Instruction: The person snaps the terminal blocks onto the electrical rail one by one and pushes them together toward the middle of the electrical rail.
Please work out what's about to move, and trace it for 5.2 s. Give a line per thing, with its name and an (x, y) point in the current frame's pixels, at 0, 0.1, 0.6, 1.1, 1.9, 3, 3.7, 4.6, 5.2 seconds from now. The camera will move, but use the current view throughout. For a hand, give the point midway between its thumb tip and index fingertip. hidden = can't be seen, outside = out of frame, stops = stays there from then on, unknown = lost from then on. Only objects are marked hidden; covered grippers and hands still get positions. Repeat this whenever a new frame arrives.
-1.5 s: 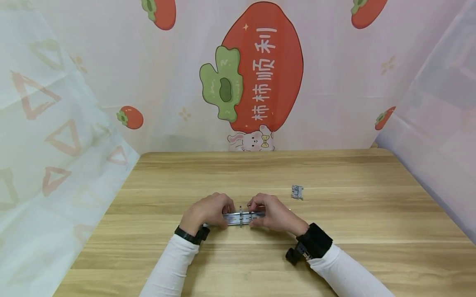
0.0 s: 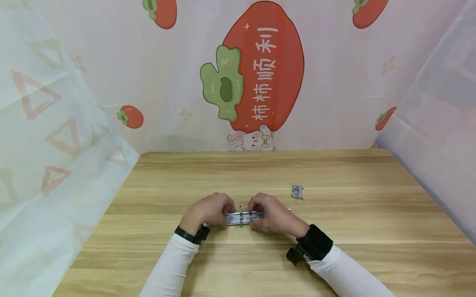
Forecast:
right hand: (246, 221) (246, 220) (247, 216) (245, 216) (244, 216) (244, 218) (243, 217) (271, 194) (288, 194)

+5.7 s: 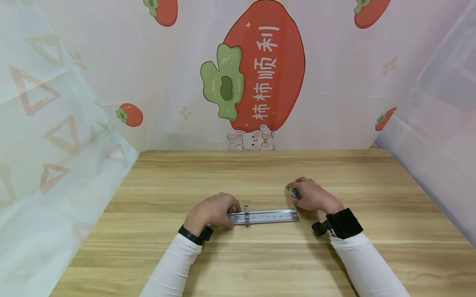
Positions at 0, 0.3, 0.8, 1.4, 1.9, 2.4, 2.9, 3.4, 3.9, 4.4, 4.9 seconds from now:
gray terminal block: (297, 192) (296, 192) (296, 192) (296, 192) (296, 191) (295, 189) (292, 189) (287, 188) (278, 189) (270, 194) (265, 198)
right hand: (288, 195) (288, 196) (290, 196) (290, 195) (289, 193) (287, 193) (285, 193) (280, 193) (272, 192) (266, 196) (261, 199)

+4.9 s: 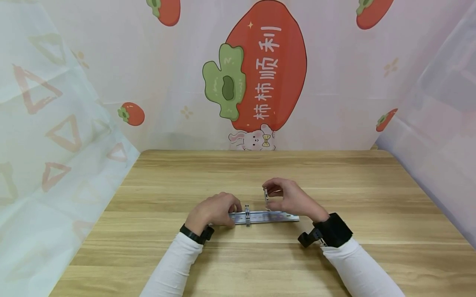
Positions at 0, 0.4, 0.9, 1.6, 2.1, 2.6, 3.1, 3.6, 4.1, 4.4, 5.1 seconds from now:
gray terminal block: (266, 197) (262, 201) (259, 205) (257, 207) (256, 209) (256, 210) (256, 212) stops
right hand: (262, 198) (258, 203) (254, 206) (252, 208) (251, 210) (251, 211) (250, 212) (250, 214) stops

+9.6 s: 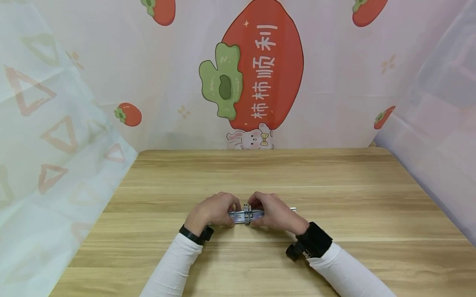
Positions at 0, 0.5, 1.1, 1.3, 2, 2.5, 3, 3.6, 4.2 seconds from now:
silver metal DIN rail: (247, 217) (247, 216) (247, 217) (247, 217) (247, 217) (248, 217) (248, 217) (256, 213) hidden
gray terminal block: (247, 214) (247, 214) (247, 214) (247, 214) (247, 214) (247, 215) (247, 214) (256, 210) hidden
right hand: (246, 216) (244, 215) (244, 216) (244, 216) (248, 213) (260, 215) (260, 215) (270, 213) unknown

